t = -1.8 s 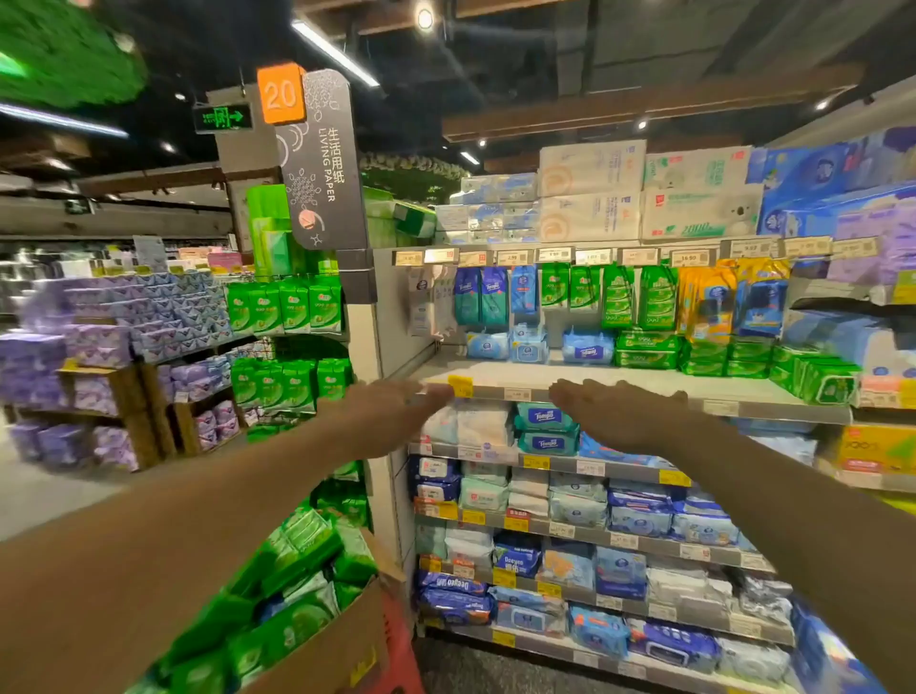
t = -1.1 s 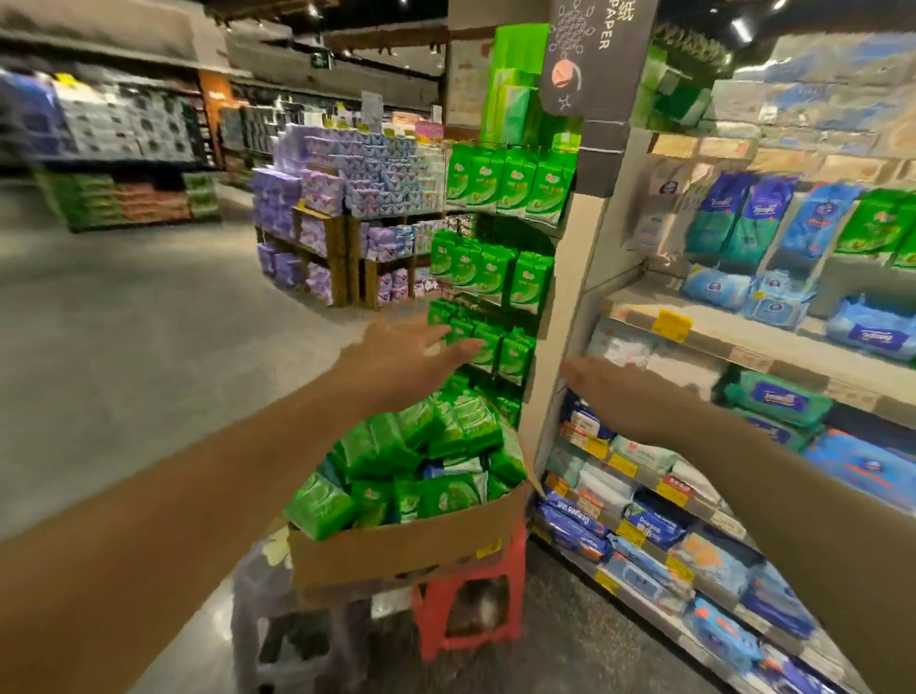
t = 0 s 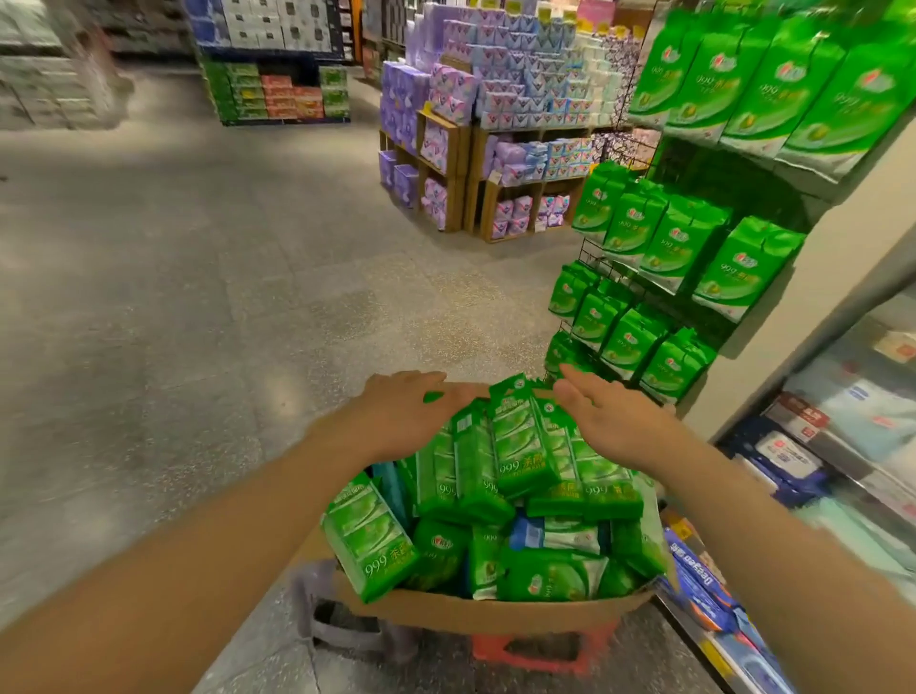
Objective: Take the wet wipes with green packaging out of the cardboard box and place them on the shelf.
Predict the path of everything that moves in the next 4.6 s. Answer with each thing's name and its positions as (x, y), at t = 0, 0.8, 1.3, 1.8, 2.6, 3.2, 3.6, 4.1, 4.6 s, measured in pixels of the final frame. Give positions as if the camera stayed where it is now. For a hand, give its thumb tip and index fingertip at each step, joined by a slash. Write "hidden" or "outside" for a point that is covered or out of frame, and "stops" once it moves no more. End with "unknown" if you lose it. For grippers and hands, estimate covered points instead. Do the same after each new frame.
green wet wipes multipack: (521, 436) (518, 431) (483, 433) (411, 480) (363, 491) (271, 527) (263, 551) (301, 523) (337, 474)
green wet wipes multipack: (479, 461) (479, 461) (479, 461) (478, 451) (385, 428) (271, 502) (264, 527) (308, 505) (345, 465)
green wet wipes multipack: (366, 534) (366, 534) (366, 534) (366, 534) (366, 534) (366, 534) (360, 523) (372, 442) (368, 429)
left hand: (475, 379)/(480, 364) (492, 439)/(497, 450) (450, 429)/(475, 445) (417, 476)/(405, 473) (348, 447)/(377, 453) (259, 491)/(263, 494) (252, 522)/(250, 522) (295, 504)/(289, 502) (340, 428)/(346, 443)
right hand: (554, 372)/(559, 356) (511, 442)/(547, 447) (487, 447)/(489, 452) (469, 450)/(492, 456) (380, 461)/(396, 400) (357, 469)/(374, 455) (333, 560)/(379, 491) (360, 450)/(369, 431) (337, 440)/(363, 385)

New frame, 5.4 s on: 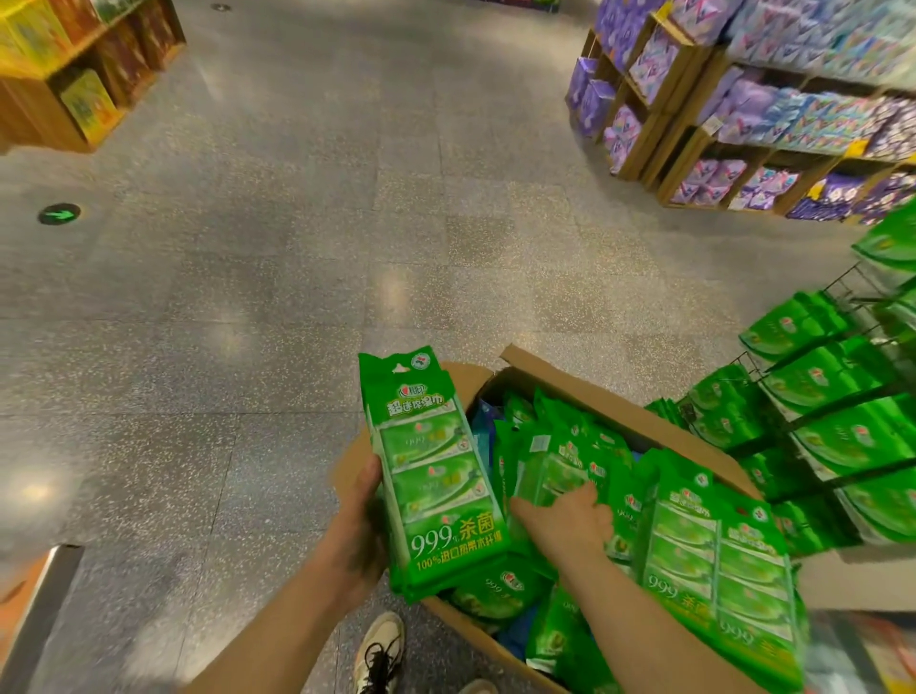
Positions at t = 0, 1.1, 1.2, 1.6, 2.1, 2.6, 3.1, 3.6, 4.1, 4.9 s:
green wet wipes multipack: (418, 498) (607, 556) (656, 591) outside hidden hidden hidden hidden hidden hidden
green wet wipes multipack: (425, 484) (628, 550) (681, 590) outside hidden hidden hidden hidden hidden hidden
green wet wipes multipack: (435, 468) (747, 579) (874, 674) hidden hidden hidden hidden hidden hidden hidden
green wet wipes multipack: (555, 475) (738, 557) (805, 611) outside hidden hidden hidden hidden hidden hidden
left hand: (389, 467)/(427, 454) (648, 508)/(631, 520) (710, 552)/(692, 569) outside unknown
right hand: (508, 497)/(594, 493) (709, 572)/(872, 522) (813, 621)/outside outside unknown

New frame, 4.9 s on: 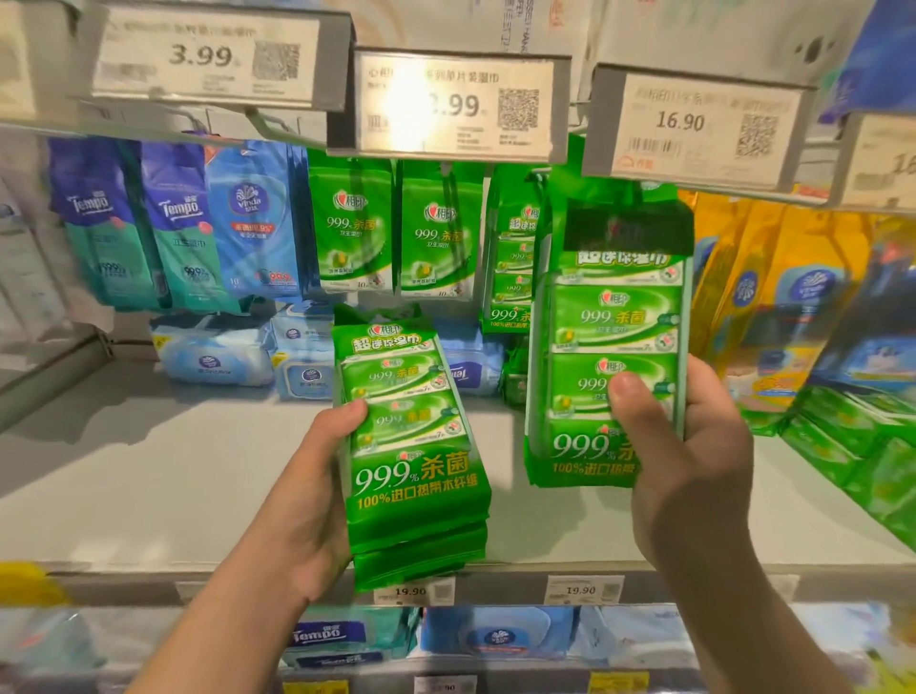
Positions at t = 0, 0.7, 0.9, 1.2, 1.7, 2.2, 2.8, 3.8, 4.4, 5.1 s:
green wet wipes multipack: (409, 475) (408, 478) (406, 481) (404, 485) (428, 486) (480, 494) (473, 499) (489, 492) (491, 491) (478, 495)
green wet wipes multipack: (409, 454) (408, 456) (406, 460) (404, 465) (430, 464) (480, 473) (477, 473) (489, 463) (492, 467) (479, 469)
green wet wipes multipack: (408, 426) (396, 426) (392, 430) (386, 435) (415, 435) (475, 447) (583, 447) (800, 369) (762, 367) (797, 330)
green wet wipes multipack: (608, 326) (550, 282) (544, 274) (541, 272) (535, 259) stops
left hand: (377, 417)/(418, 402) (379, 408)/(415, 409) (362, 413)/(419, 416) (364, 412)/(419, 420) (389, 413)/(445, 423) (448, 413)/(507, 424) (475, 441)/(474, 433) (486, 439)/(489, 435) (487, 444)/(486, 442) (472, 445)/(477, 444)
right hand: (618, 381)/(613, 356) (553, 298)/(567, 299) (542, 280)/(574, 280) (545, 296)/(569, 293) (551, 354)/(555, 365) (489, 450)/(507, 472) (594, 463)/(583, 437) (808, 421)/(783, 399) (770, 412)/(753, 403) (804, 380)/(785, 370)

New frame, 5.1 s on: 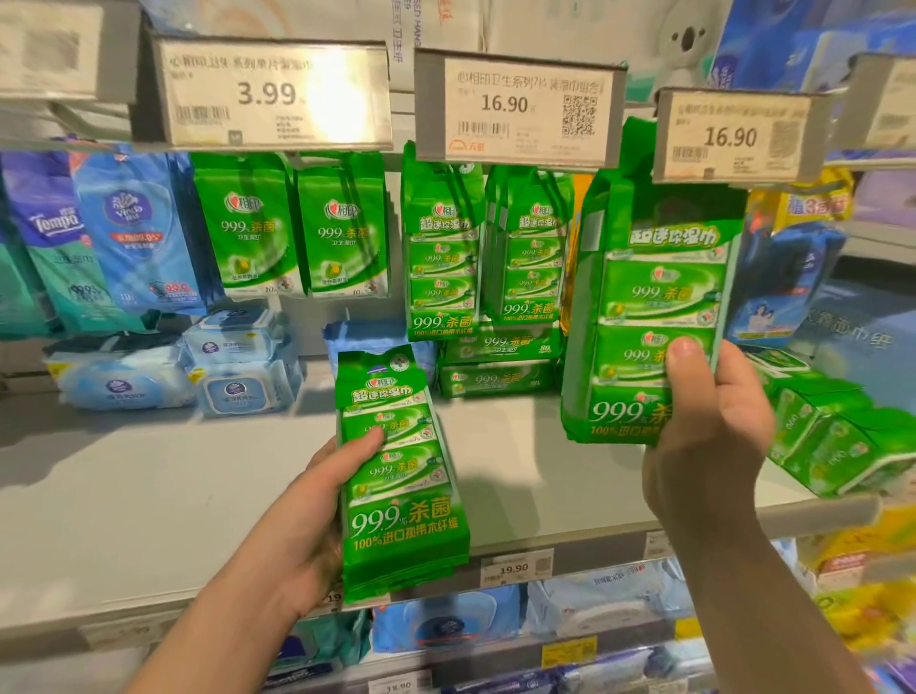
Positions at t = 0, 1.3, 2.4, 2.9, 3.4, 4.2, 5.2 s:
green wet wipes multipack: (398, 489) (399, 495) (382, 489) (397, 477) (387, 470) (360, 464) (335, 470)
green wet wipes multipack: (398, 464) (400, 471) (380, 464) (393, 455) (455, 437) (518, 298) (460, 278)
green wet wipes multipack: (654, 298) (629, 301) (554, 258) (540, 253) stops
left hand: (383, 441)/(398, 439) (387, 443)/(403, 440) (366, 432)/(390, 440) (357, 421)/(394, 433) (392, 455)/(385, 421) (362, 454)/(358, 416) (332, 464)/(328, 426)
right hand: (674, 343)/(659, 336) (646, 340)/(627, 340) (569, 304)/(566, 327) (461, 412)/(432, 474) (488, 466)/(480, 439) (533, 342)/(535, 319) (486, 344)/(471, 350)

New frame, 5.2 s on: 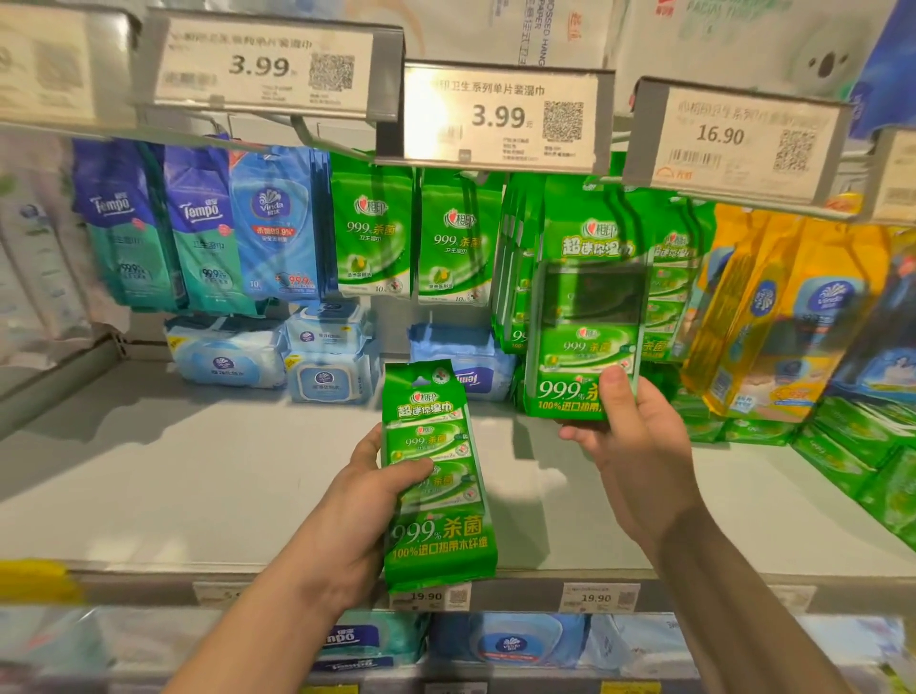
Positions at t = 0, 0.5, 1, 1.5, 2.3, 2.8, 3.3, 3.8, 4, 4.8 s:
green wet wipes multipack: (437, 472) (422, 470) (416, 462) (481, 460) outside outside (844, 373) (737, 308) (728, 305) (716, 307)
green wet wipes multipack: (587, 298) (572, 288) (566, 279) stops
left hand: (437, 466)/(430, 428) (429, 464)/(420, 419) (441, 473)/(427, 404) (494, 482)/(450, 385) (834, 545)/(805, 466) (845, 465)/(810, 403) (772, 459)/(743, 418) (689, 364)/(677, 386) (681, 364)/(674, 385) (637, 484)/(563, 431)
right hand: (607, 367)/(581, 370) (589, 349)/(573, 361) (560, 406)/(545, 418) (533, 543)/(529, 536) outside/(834, 494) (874, 456)/(836, 418) (814, 468)/(771, 442) (739, 370)/(697, 375) (728, 369)/(691, 370) (664, 460)/(625, 447)

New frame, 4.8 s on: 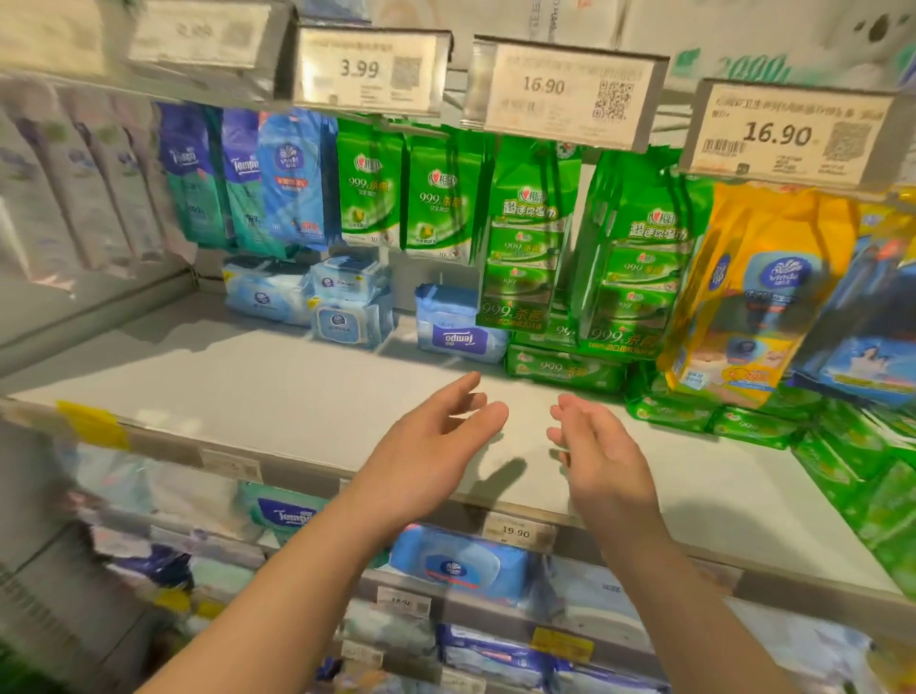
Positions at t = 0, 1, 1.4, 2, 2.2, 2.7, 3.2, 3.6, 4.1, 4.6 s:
left hand: (505, 403)/(485, 367) outside unknown
right hand: (563, 401)/(552, 396) outside outside outside outside outside outside outside outside outside

